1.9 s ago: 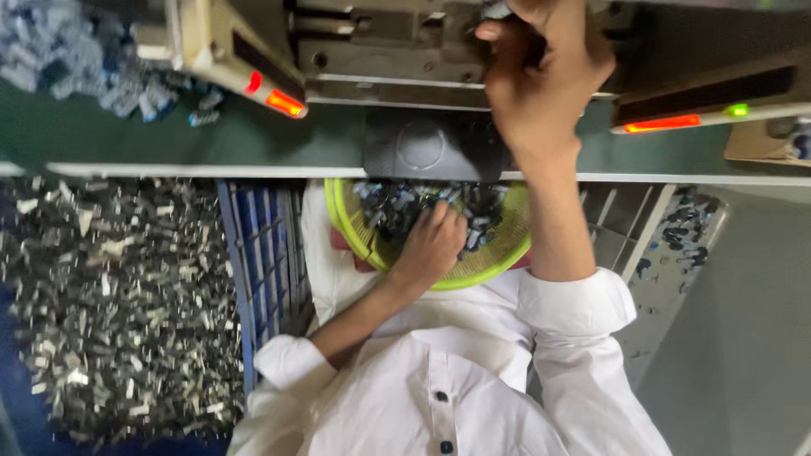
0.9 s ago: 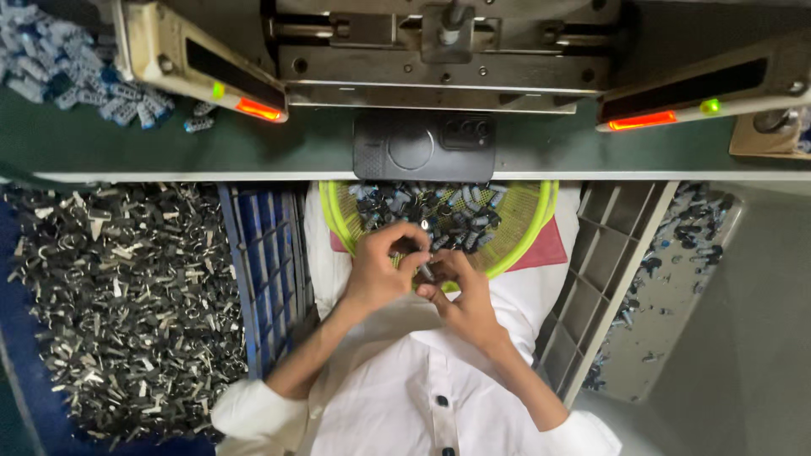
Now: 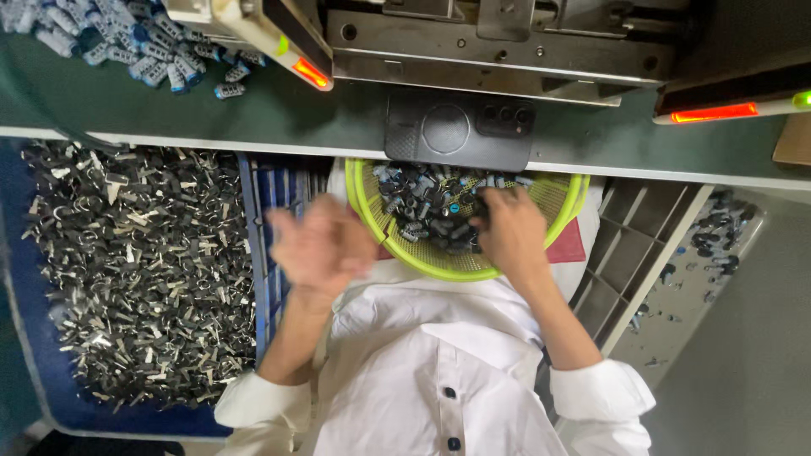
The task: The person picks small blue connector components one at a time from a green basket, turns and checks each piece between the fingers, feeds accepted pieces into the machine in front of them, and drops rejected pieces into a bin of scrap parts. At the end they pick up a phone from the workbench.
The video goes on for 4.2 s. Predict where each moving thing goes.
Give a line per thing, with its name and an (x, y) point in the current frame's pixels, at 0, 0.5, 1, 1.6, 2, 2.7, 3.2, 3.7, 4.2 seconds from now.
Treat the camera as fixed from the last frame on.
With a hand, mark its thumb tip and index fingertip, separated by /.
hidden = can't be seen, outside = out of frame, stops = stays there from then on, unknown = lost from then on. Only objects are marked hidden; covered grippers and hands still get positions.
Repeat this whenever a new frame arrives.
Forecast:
blue-grey lock cylinder: hidden (465, 233) (482, 242) (529, 165) (516, 2) (506, 18) hidden hidden hidden
blue-grey lock cylinder: hidden hidden hidden hidden hidden (461, 235) (481, 227) (508, 13) (518, 19)
left hand: (253, 235)/(324, 222) (464, 245)/(456, 219) (450, 261)/(465, 255) (402, 223)/(405, 221) (409, 249)/(409, 253) (451, 242)/(443, 226) (264, 266)/(284, 267) (460, 210)/(456, 195) (466, 232)/(476, 214)
right hand: (481, 224)/(488, 195) (480, 242)/(482, 232) (483, 245)/(503, 236) (520, 155)/(562, 154) outside (474, 238)/(486, 228) (485, 207)/(502, 206) (538, 1)/(530, 5) (501, 237)/(520, 207)

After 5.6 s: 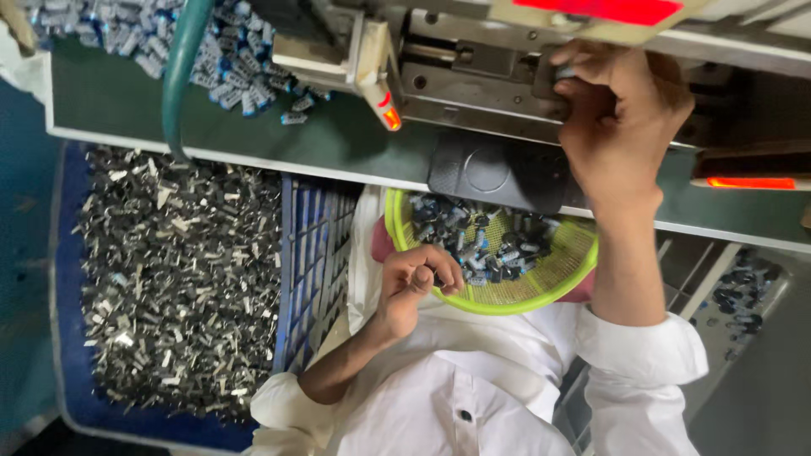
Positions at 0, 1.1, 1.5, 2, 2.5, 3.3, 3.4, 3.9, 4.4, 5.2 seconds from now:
blue-grey lock cylinder: hidden (496, 268) (578, 67) (552, 76) hidden hidden hidden hidden hidden hidden
blue-grey lock cylinder: hidden hidden hidden hidden (514, 287) (551, 77) (552, 78) (557, 80) hidden hidden
blue-grey lock cylinder: hidden hidden hidden hidden hidden hidden hidden (489, 279) (504, 273) (534, 165)
left hand: (422, 276)/(449, 283) (299, 314)/(329, 292) (474, 301)/(483, 280) (495, 268)/(495, 264) (494, 289)/(510, 285) (435, 278)/(451, 287) (444, 272)/(458, 282) (485, 283)/(479, 266) (361, 257)/(345, 279) (535, 261)/(552, 237)
right hand: (594, 70)/(584, 68) (510, 254)/(513, 253) (610, 69)/(603, 74) (536, 247)/(532, 236) (515, 290)/(535, 279) (590, 80)/(579, 75) (595, 95)/(576, 79) (500, 281)/(511, 275) (513, 260)/(519, 258) (602, 111)/(590, 97)

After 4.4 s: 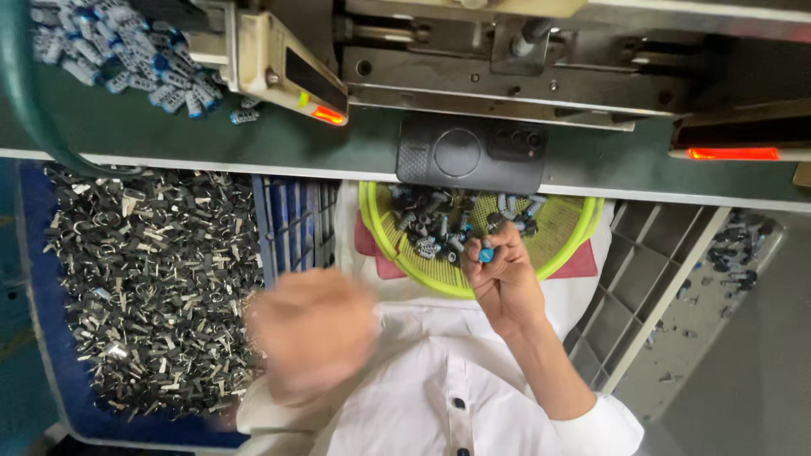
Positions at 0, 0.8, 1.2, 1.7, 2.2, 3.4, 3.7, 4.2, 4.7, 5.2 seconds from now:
blue-grey lock cylinder: (487, 255) (503, 142) (519, 36) (519, 36) (519, 36) hidden hidden hidden hidden hidden
blue-grey lock cylinder: hidden hidden (488, 266) (503, 251) (490, 255) (527, 22) (519, 36) hidden hidden hidden
blue-grey lock cylinder: hidden hidden hidden hidden hidden hidden hidden (482, 246) (505, 226) (543, 35)
black-headed keys: hidden hidden (472, 270) (467, 249) hidden hidden hidden hidden hidden hidden
black-headed keys: hidden hidden hidden hidden hidden hidden (451, 251) (447, 249) (436, 288) (427, 293)
left hand: (341, 249)/(327, 274) (520, 238)/(536, 212) (471, 258)/(490, 249) (489, 262)/(485, 248) (456, 266)/(475, 245) (539, 237)/(544, 223) (489, 266)/(485, 253) (470, 254)/(463, 237) (470, 275)/(465, 265) (427, 261)/(434, 276)
right hand: (495, 240)/(501, 237) (569, 77)/(552, 63) (488, 269)/(503, 239) (503, 253)/(523, 243) (490, 250)/(509, 249) (556, 12)/(555, 11) (545, 31)/(537, 38) (495, 244)/(492, 234) (496, 232)/(518, 222) (571, 30)/(567, 31)

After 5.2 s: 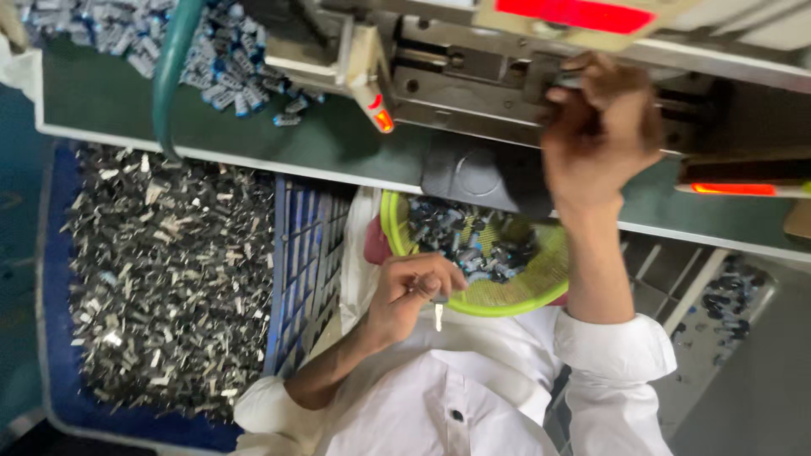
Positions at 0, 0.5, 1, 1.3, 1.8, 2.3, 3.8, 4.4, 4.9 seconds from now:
blue-grey lock cylinder: (566, 80) (557, 83) (549, 86) hidden hidden hidden hidden hidden hidden
blue-grey lock cylinder: hidden hidden (479, 279) (505, 271) (590, 144) (558, 78) hidden hidden hidden
blue-grey lock cylinder: hidden hidden hidden hidden hidden hidden (494, 271) (605, 116) (569, 73)
black-headed keys: hidden hidden hidden hidden hidden hidden (453, 283) (436, 252) (423, 245)
left hand: (441, 274)/(445, 290) (466, 267)/(462, 285) (478, 287)/(474, 269) (476, 287)/(476, 270) (447, 282)/(450, 274) (509, 245)/(511, 237) (471, 279)/(472, 270) (452, 258)/(446, 249) (444, 243)/(439, 232)
right hand: (593, 78)/(591, 78) (578, 103)/(566, 89) (485, 289)/(487, 281) (502, 269)/(532, 260) (581, 154)/(593, 135) (586, 153)/(566, 128) (500, 278)/(518, 266) (615, 122)/(633, 124) (545, 213)/(538, 193)

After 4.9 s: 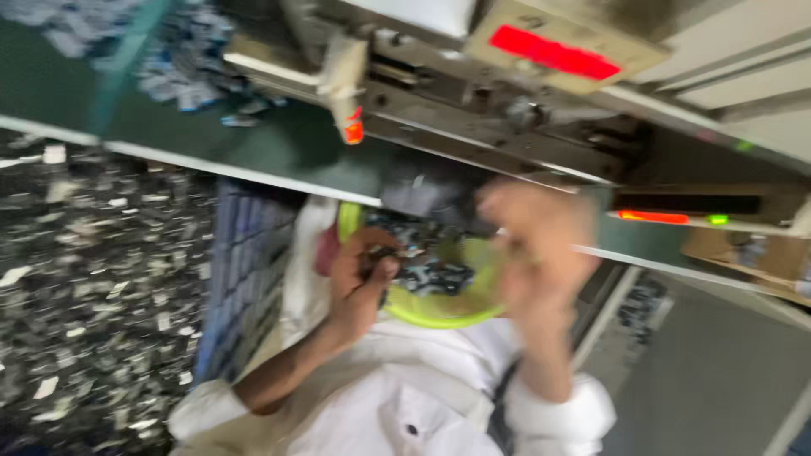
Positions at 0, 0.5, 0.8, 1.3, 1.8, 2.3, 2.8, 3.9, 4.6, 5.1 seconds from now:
blue-grey lock cylinder: hidden (438, 275) (454, 274) (514, 106) (495, 108) hidden hidden hidden hidden hidden
blue-grey lock cylinder: hidden hidden hidden hidden hidden (442, 285) (520, 217) hidden hidden hidden
blue-grey lock cylinder: hidden hidden hidden hidden hidden hidden hidden (463, 294) (486, 271) (512, 109)
black-headed keys: hidden hidden hidden hidden hidden hidden hidden (434, 291) (415, 287) (390, 297)
left hand: (398, 258)/(393, 246) (424, 281)/(412, 263) (215, 303)/(218, 270) (199, 239)/(235, 226) (461, 240)/(468, 231) (413, 294)/(427, 287) (227, 256)/(246, 239) (452, 300)/(451, 282) (423, 298)/(419, 286) (386, 285)/(404, 297)
right hand: (497, 233)/(492, 214) (447, 275)/(461, 275) (451, 272)/(470, 258) (533, 106)/(535, 103) (500, 264)/(496, 255) (443, 289)/(458, 280) (512, 212)/(542, 216) (471, 302)/(479, 298) (479, 268)/(509, 251) (536, 114)/(529, 106)

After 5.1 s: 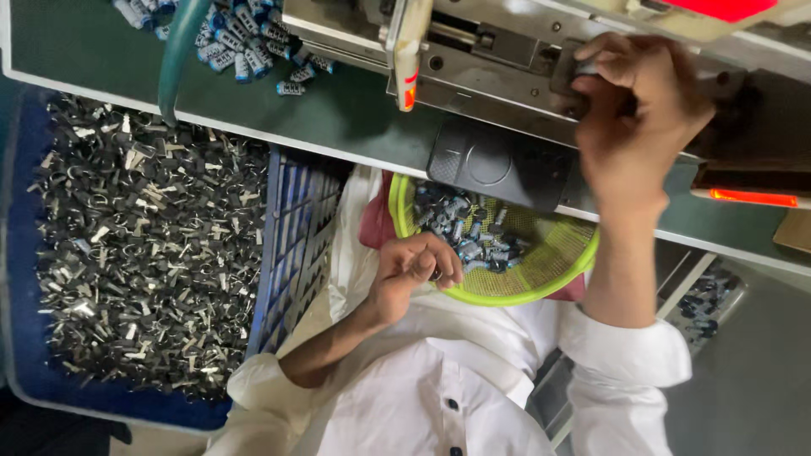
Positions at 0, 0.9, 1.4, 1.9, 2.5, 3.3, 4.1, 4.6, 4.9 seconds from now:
blue-grey lock cylinder: hidden (499, 250) (600, 64) hidden hidden hidden hidden hidden hidden
blue-grey lock cylinder: hidden hidden hidden hidden (497, 267) (583, 228) (572, 74) hidden hidden
blue-grey lock cylinder: hidden hidden hidden hidden hidden hidden hidden (501, 255) (482, 263)
black-headed keys: hidden hidden hidden hidden hidden hidden hidden (471, 251) (461, 268)
left hand: (431, 258)/(449, 271) (462, 271)/(462, 259) (474, 238)/(478, 221) (484, 225)/(499, 221) (479, 269)/(494, 259) (417, 280)/(426, 264) (493, 252)/(497, 237) (489, 264)/(488, 244) (462, 265)/(467, 261)
right hand: (613, 73)/(607, 63) (501, 254)/(522, 249) (612, 67)/(620, 64) (590, 149)/(581, 133) (501, 264)/(499, 257) (570, 210)/(602, 218) (524, 244)/(541, 228) (508, 266)/(519, 255) (481, 264)/(505, 258)

